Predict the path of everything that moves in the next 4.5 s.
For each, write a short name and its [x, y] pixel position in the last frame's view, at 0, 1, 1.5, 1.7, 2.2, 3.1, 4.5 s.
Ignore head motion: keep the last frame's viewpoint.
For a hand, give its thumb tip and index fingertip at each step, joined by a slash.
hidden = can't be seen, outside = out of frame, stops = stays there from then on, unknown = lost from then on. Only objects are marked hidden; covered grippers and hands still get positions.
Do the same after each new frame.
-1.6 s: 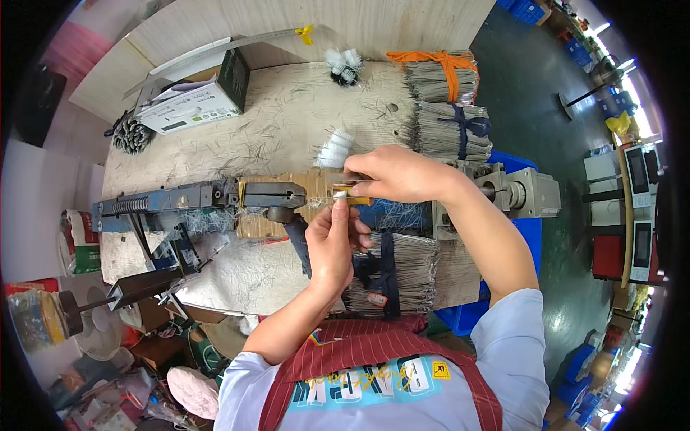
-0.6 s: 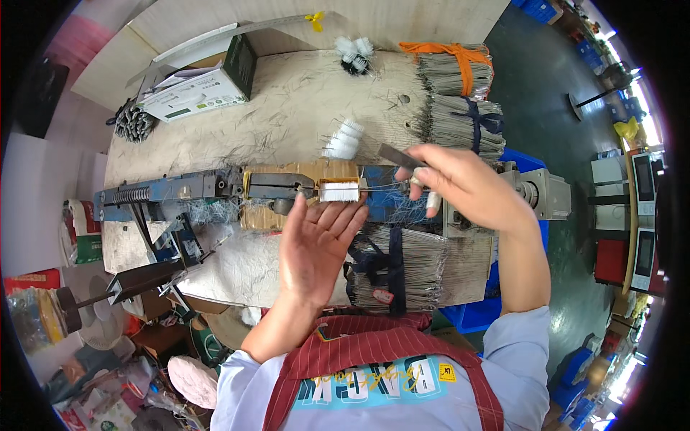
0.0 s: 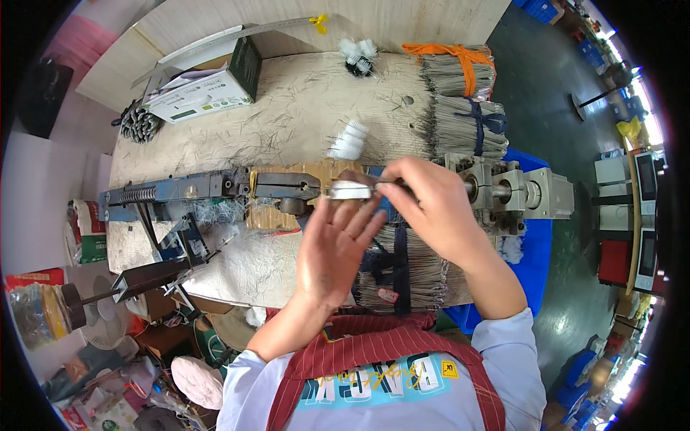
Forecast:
flat metal comb blade: [361, 179] [382, 234] [390, 256] [374, 258] [372, 277] [372, 139] [451, 190]
yellow slotted bristle holder: [354, 184] [359, 198] [384, 200] stops
clamp lever wrapped in dark cloth: [312, 228] [312, 228] [312, 228] [312, 228] [326, 251] [271, 234] hidden
thin black metal lever: [185, 298] [185, 298] [185, 298] [168, 309] [189, 300] stops
white bristle wire brush: [349, 191] [354, 187] [354, 187] [354, 187] [354, 187] [351, 136] hidden
left hand: [319, 197]/[356, 183] [359, 212]/[365, 194] [220, 288]/[247, 294] [169, 320]/[177, 322] [221, 307]/[208, 305] [249, 246]/[257, 239] [390, 200]/[393, 188]
right hand: [383, 192]/[393, 182] [391, 209]/[377, 177] [386, 266]/[386, 247] [364, 270]/[369, 251] [346, 286]/[353, 253] [397, 152]/[401, 148] [466, 193]/[468, 189]

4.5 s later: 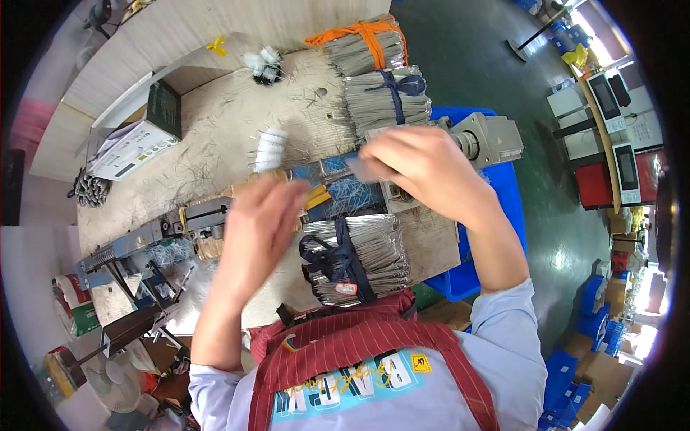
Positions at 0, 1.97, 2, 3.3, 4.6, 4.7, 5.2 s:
flat metal comb blade: [364, 169] [269, 264] [267, 267] [375, 193] [274, 180] [271, 181] [273, 214]
yellow slotted bristle holder: [316, 197] [316, 197] [316, 197] [356, 208] [290, 195] [290, 196] [267, 191]
clamp lever wrapped in dark cloth: hidden [254, 243] [254, 246] [231, 253] stops
white bristle wire brush: hidden hidden hidden [286, 259] [270, 202] [269, 204] [262, 205]
left hand: [304, 199]/[306, 185] [298, 262]/[291, 261] [297, 266]/[287, 259] [289, 268]/[301, 280] [270, 203]/[292, 199] [257, 207]/[285, 195] [230, 215]/[274, 197]
right hand: [382, 167]/[382, 162] [275, 249]/[280, 232] [282, 265]/[288, 246] [364, 203]/[358, 194] [286, 195]/[293, 183] [285, 193]/[291, 177] [297, 213]/[294, 201]

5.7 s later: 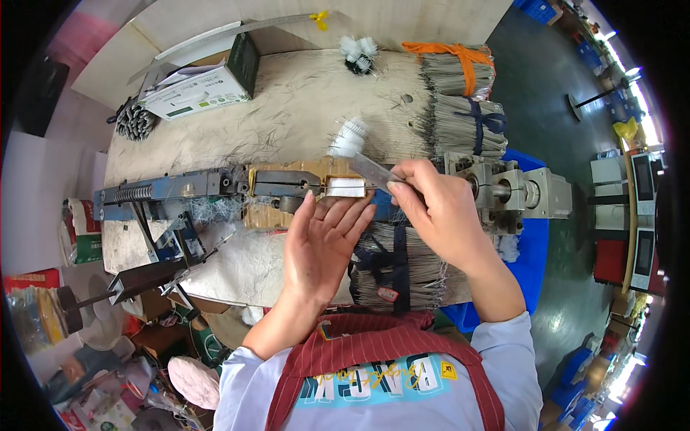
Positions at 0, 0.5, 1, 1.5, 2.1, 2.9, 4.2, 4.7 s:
flat metal comb blade: [373, 172] [378, 182] [383, 192] [360, 250] [381, 263] [367, 129] [409, 169] [322, 183]
yellow slotted bristle holder: [347, 179] [345, 194] [367, 206] stops
clamp lever wrapped in dark cloth: [310, 230] [310, 230] [310, 230] [310, 230] [333, 251] [265, 230] [301, 240] [301, 240]
thin black metal lever: [180, 298] [180, 298] [180, 298] [163, 309] [184, 298] stops
white bristle wire brush: [346, 187] [341, 187] [354, 186] [354, 186] [354, 186] [357, 132] hidden hidden
left hand: [308, 192]/[350, 182] [311, 194]/[349, 188] [372, 238]/[366, 216] [164, 318]/[171, 321] [311, 279]/[298, 262] [241, 241]/[250, 235] [353, 186]/[347, 182] [278, 224]/[271, 214]
right hand: [394, 190]/[400, 175] [380, 217]/[364, 182] [403, 220]/[397, 197] [349, 260]/[356, 236] [366, 268]/[364, 241] [397, 137]/[395, 138] [425, 176]/[424, 168] [337, 190]/[350, 186]

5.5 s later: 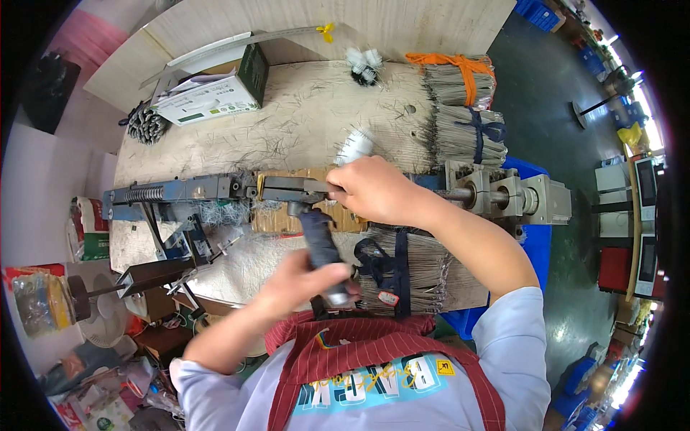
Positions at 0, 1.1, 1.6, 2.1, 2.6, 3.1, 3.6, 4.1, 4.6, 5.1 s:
flat metal comb blade: [320, 187] [393, 218] [440, 192] [397, 197] [365, 177] [363, 172] [345, 212] [379, 187] [382, 195] [386, 203]
yellow slotted bristle holder: hidden [381, 225] [415, 204] [381, 198] [373, 195] [374, 196] [347, 188] [350, 186] [348, 200] [375, 207]
white bristle wire brush: hidden hidden [391, 206] [360, 192] [358, 193] [358, 197] [350, 198] [350, 195] [349, 191] [358, 192]
left hand: [347, 267]/[345, 270] [230, 250]/[241, 252] [390, 211]/[398, 231] [358, 197]/[374, 206] [357, 199]/[374, 211] [341, 192]/[371, 190] [313, 197]/[351, 192] [316, 199]/[354, 189] [324, 199]/[355, 194] [384, 242]/[378, 221]
right hand: [333, 194]/[342, 191] [388, 225]/[391, 212] [421, 202]/[420, 190] [401, 198]/[402, 191] [372, 192]/[376, 181] [378, 185]/[387, 170] [371, 218]/[375, 209] [397, 202]/[400, 186] [387, 224]/[372, 190] [406, 230]/[398, 203]

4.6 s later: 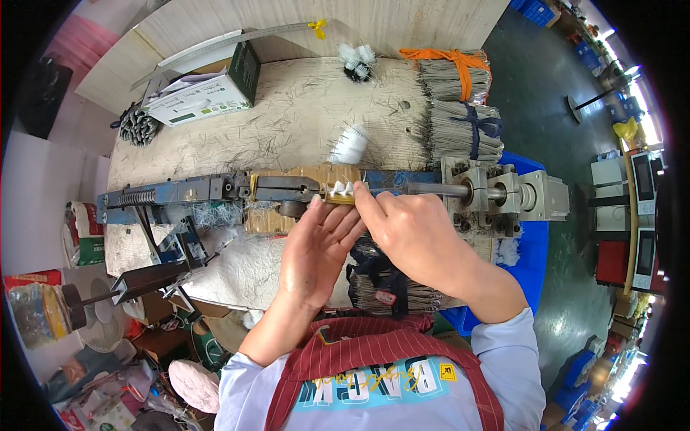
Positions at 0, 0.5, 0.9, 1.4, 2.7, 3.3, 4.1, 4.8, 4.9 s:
flat metal comb blade: [376, 192] [380, 201] [382, 258] [375, 272] [369, 135] [343, 133] [451, 280] [446, 233] [423, 200]
yellow slotted bristle holder: [341, 198] [370, 204] stops
clamp lever wrapped in dark cloth: [310, 238] [310, 238] [310, 238] [324, 249] [270, 236] [270, 235] [307, 240] stops
white bristle wire brush: [342, 189] [351, 190] [351, 190] [351, 190] [358, 141] [328, 138] hidden hidden hidden
left hand: [316, 198]/[349, 191] [379, 240]/[372, 218] [181, 320]/[192, 323] [208, 316]/[210, 320] [251, 245]/[262, 240] [257, 243]/[267, 240] [329, 290]/[331, 282] [369, 257]/[375, 240] [362, 208]/[363, 196]
right hand: [381, 221]/[365, 187] [401, 227]/[392, 200] [369, 267]/[372, 250] [348, 278]/[357, 246] [378, 155]/[386, 148] [343, 152]/[353, 151] [439, 281]/[449, 281] [438, 247]/[439, 227] [436, 206]/[438, 198]

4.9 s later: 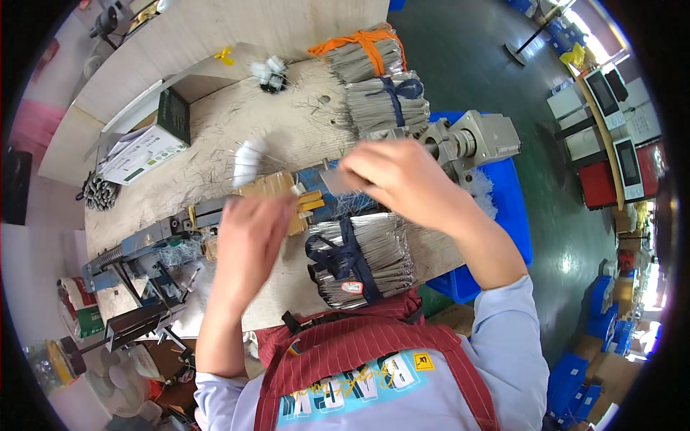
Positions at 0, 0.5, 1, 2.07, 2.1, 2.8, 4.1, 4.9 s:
flat metal comb blade: [343, 181] [324, 158] [265, 208] [245, 201] [247, 203] [313, 192] [314, 212] [280, 175]
clamp lever wrapped in dark cloth: [250, 252] [250, 252] [250, 252] [262, 248] [267, 246] [250, 250] stops
left hand: [287, 208]/[286, 197] [285, 177]/[280, 175] [207, 234]/[206, 229] [299, 258]/[302, 272] [309, 252]/[311, 270] [207, 295]/[217, 296] [287, 199]/[303, 203] [273, 199]/[297, 191]
right hand: [360, 183]/[357, 174] [346, 149]/[352, 144] [283, 203]/[286, 196] [262, 207]/[271, 197] [262, 207]/[271, 196] [325, 197]/[316, 184] [330, 202]/[316, 190] [297, 190]/[300, 179]

